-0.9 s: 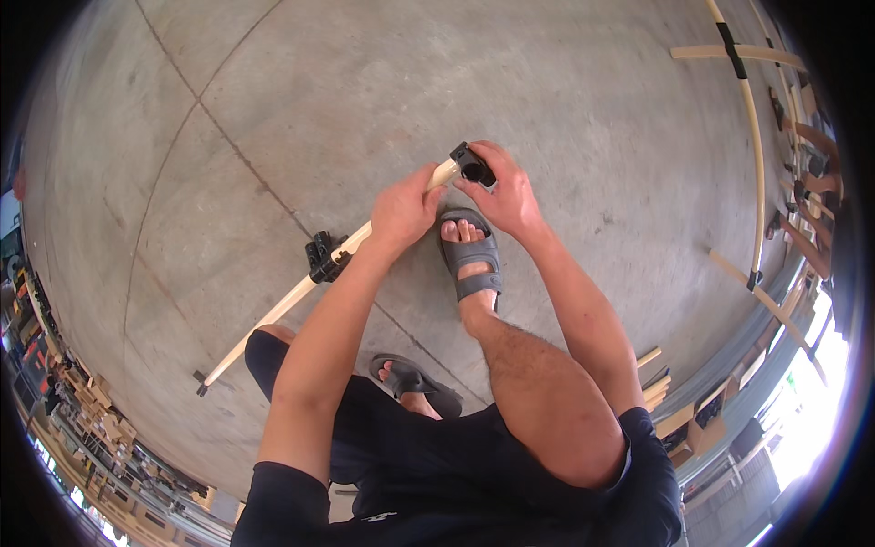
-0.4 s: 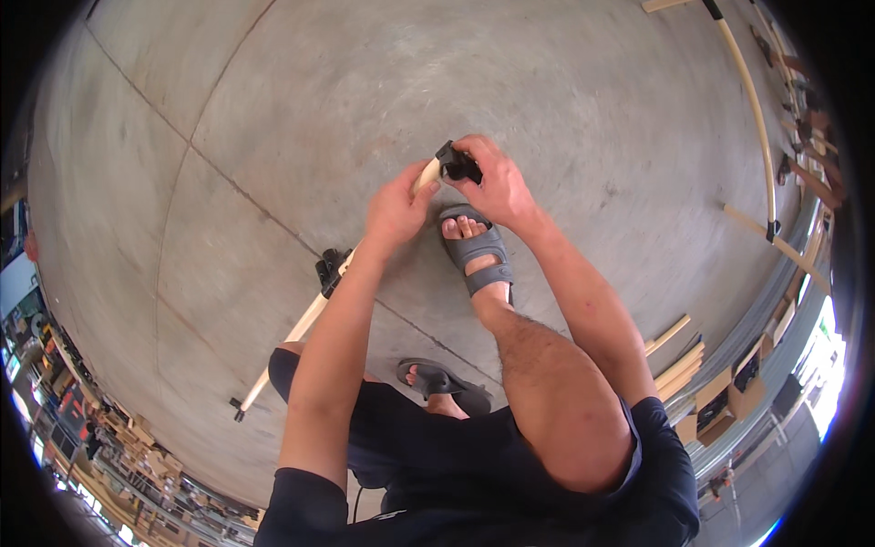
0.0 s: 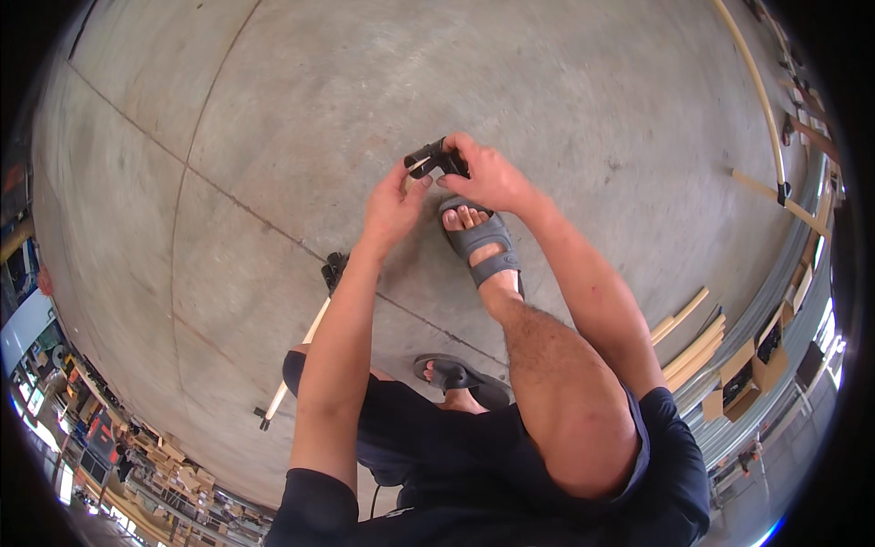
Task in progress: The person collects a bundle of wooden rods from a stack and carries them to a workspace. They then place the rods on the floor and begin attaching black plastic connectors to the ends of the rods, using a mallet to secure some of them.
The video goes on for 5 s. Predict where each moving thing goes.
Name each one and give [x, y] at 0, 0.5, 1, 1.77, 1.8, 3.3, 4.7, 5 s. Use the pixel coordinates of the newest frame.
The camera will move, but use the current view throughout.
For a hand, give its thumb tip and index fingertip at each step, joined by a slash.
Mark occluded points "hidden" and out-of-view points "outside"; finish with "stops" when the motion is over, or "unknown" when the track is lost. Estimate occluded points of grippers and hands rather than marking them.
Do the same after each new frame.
long wooden rod with black connectors: [327, 304] [323, 308] [324, 307] [332, 300] [332, 300] [316, 282] [301, 283] [307, 276]
black plastic connector: [436, 159] [448, 156] [452, 148] [458, 141] [460, 142] [400, 122] stops
left hand: [428, 180]/[419, 157] [427, 175]/[420, 157] [428, 173]/[421, 150] [436, 178]/[426, 146] [436, 178]/[427, 145] [324, 249]/[316, 238] [361, 187]/[350, 179] [370, 182]/[358, 175]
right hand: [448, 180]/[451, 149] [458, 171]/[440, 136] [449, 168]/[439, 124] [437, 154]/[446, 129] [438, 155]/[446, 129] [385, 139]/[392, 112] [403, 152]/[375, 119] [409, 145]/[371, 119]

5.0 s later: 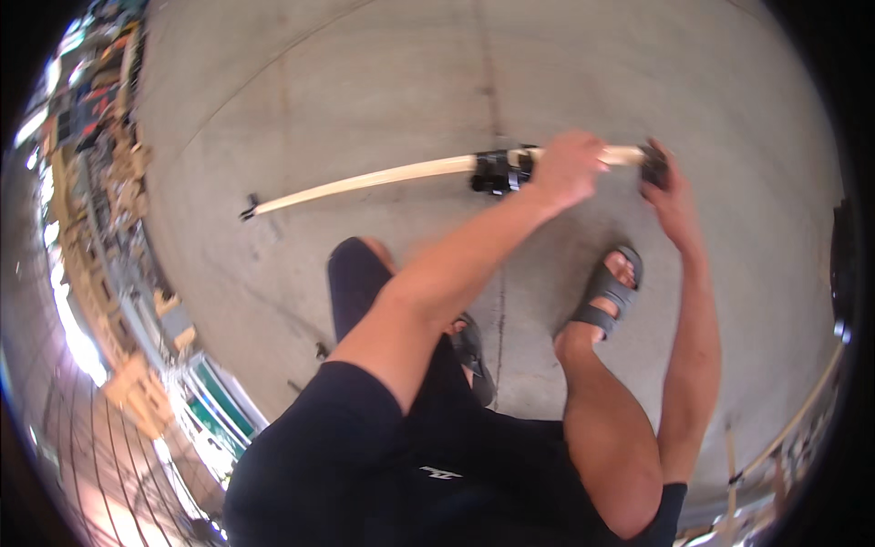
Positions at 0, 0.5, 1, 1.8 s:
long wooden rod with black connectors: [465, 164] [462, 168] [461, 170] [451, 58]
black plastic connector: [654, 167] [642, 166] [639, 167] [629, 39]
left hand: [600, 171]/[598, 156] [584, 166]/[590, 151] [382, 193]/[382, 173] [366, 92]/[371, 77]
right hand: [646, 187]/[646, 140] [648, 174]/[652, 147] [628, 174]/[643, 149] [635, 49]/[643, 37]

